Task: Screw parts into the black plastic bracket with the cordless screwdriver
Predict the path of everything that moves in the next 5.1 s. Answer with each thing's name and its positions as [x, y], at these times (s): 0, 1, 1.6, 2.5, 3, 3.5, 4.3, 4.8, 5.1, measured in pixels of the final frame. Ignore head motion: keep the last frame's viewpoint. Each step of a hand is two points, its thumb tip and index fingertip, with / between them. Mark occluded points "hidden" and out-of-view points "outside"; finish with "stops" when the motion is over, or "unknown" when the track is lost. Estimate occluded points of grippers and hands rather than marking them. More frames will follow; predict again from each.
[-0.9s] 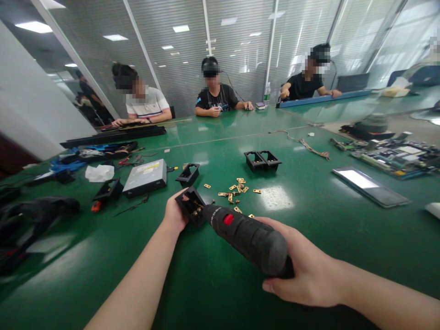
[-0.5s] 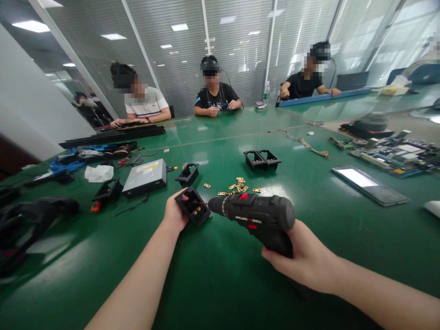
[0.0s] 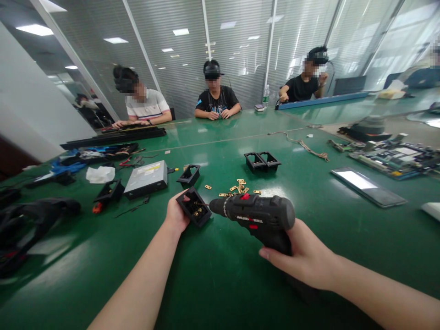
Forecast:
black cordless screwdriver: [256, 217] [254, 230] [253, 230] [252, 231] [251, 232] [249, 235] [249, 235] [240, 249] [243, 242]
right hand: [263, 248]/[252, 216] [266, 282]/[243, 251] [255, 276]/[232, 230] unknown

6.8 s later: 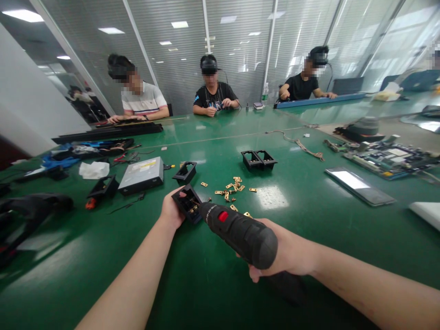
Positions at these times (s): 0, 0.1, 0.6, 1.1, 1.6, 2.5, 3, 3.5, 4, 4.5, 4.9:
right hand: [255, 288]/[235, 247] [255, 290]/[234, 248] [256, 297]/[236, 251] [255, 289]/[225, 227] [254, 286]/[228, 208] stops

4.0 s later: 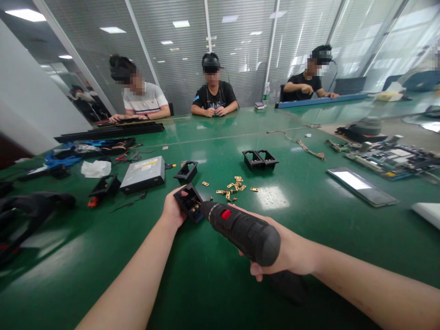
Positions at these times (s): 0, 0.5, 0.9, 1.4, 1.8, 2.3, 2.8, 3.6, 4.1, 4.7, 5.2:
black cordless screwdriver: [243, 232] [243, 233] [244, 233] [241, 236] [243, 232] [242, 234] [243, 232] [245, 228] [245, 228] [232, 243] [217, 263]
right hand: [255, 284]/[229, 207] [256, 284]/[229, 206] [255, 284]/[229, 206] [256, 290]/[227, 208] [254, 283]/[229, 207] [253, 284]/[228, 206] [254, 283]/[228, 206] [254, 279]/[229, 229] [254, 280]/[233, 240] [256, 306]/[236, 251] [241, 322]/[222, 258]

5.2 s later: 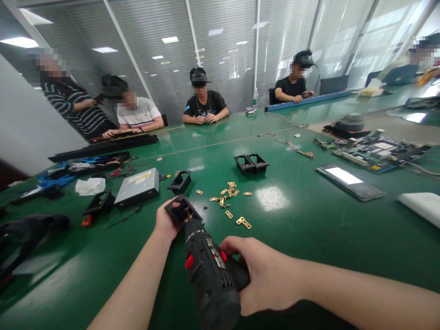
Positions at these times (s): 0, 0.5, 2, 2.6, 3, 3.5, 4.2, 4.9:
black cordless screwdriver: [210, 275] [230, 243] [236, 245] [234, 250] [235, 245] [235, 254] [235, 245] [234, 243]
right hand: outside/[215, 269] [245, 302]/[227, 253] [254, 315]/[220, 239] [249, 313]/[220, 248] [245, 303]/[223, 253] [244, 308]/[234, 276] [247, 304]/[232, 265] [242, 298]/[234, 261]

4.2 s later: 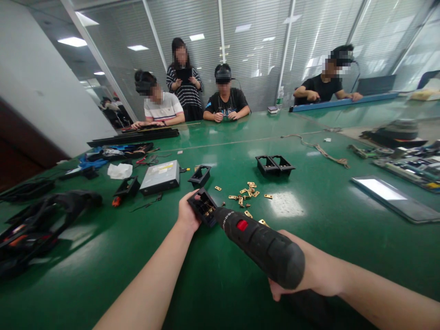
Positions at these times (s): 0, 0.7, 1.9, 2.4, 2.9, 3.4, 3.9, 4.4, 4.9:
right hand: [278, 311]/[257, 266] [272, 304]/[259, 262] [271, 304]/[257, 260] [270, 303]/[259, 265] [270, 307]/[257, 267] [271, 308]/[257, 267] [271, 307]/[251, 256] [275, 318]/[260, 276] [273, 312]/[260, 273]

